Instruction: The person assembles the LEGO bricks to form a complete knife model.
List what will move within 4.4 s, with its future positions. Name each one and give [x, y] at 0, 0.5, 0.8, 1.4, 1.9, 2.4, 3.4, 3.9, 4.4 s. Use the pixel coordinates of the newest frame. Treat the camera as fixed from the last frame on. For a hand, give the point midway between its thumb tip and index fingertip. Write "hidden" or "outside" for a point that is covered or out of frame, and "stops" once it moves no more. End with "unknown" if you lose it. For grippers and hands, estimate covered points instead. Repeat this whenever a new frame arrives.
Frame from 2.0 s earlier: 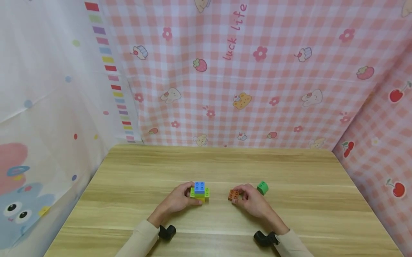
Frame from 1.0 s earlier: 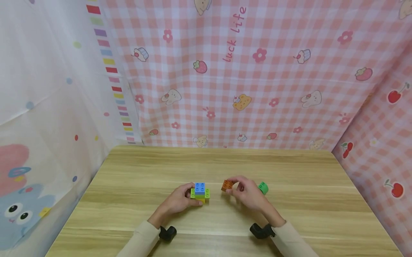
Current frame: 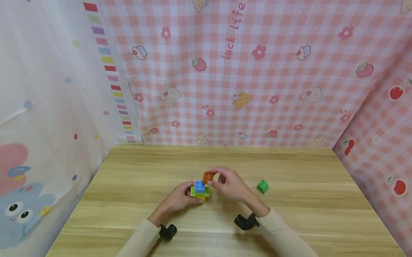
orange-brown brick: [208, 178] [204, 179] [201, 182] stops
right hand: [206, 176] [201, 178] [200, 180] stops

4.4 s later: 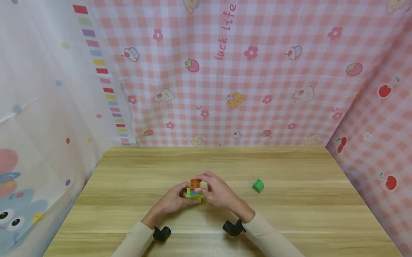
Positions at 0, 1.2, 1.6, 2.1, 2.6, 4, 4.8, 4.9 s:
green sloped brick: [258, 186] [258, 186] [258, 186] [258, 186] [258, 184] [249, 175] [218, 168] [212, 169]
right hand: [194, 182] [230, 172] [247, 172] [255, 174] [253, 179] [245, 173] [214, 166] [210, 167]

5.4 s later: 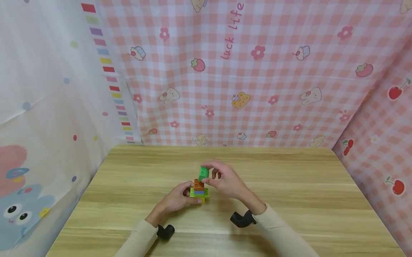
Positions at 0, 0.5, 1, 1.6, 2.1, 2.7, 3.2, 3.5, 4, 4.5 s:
blue, lime and yellow brick stack: [200, 194] [199, 195] [199, 195] [199, 195] [199, 195] [199, 195] [198, 195] [200, 195] [207, 191] [215, 192]
orange-brown brick: [199, 185] [199, 187] [198, 188] [198, 188] [197, 188] [197, 188] [198, 189] [200, 185] [209, 176] [216, 175]
green sloped brick: [203, 173] [199, 178] [199, 179] [199, 180] [199, 181] [199, 181] [199, 180] [200, 176] [209, 168] [216, 168]
left hand: [200, 193] [199, 193] [200, 192] [201, 192] [201, 192] [201, 192] [201, 193] [201, 191] [205, 183] [212, 183]
right hand: [201, 172] [196, 177] [196, 178] [195, 178] [196, 178] [196, 179] [199, 180] [202, 177] [211, 172] [217, 173]

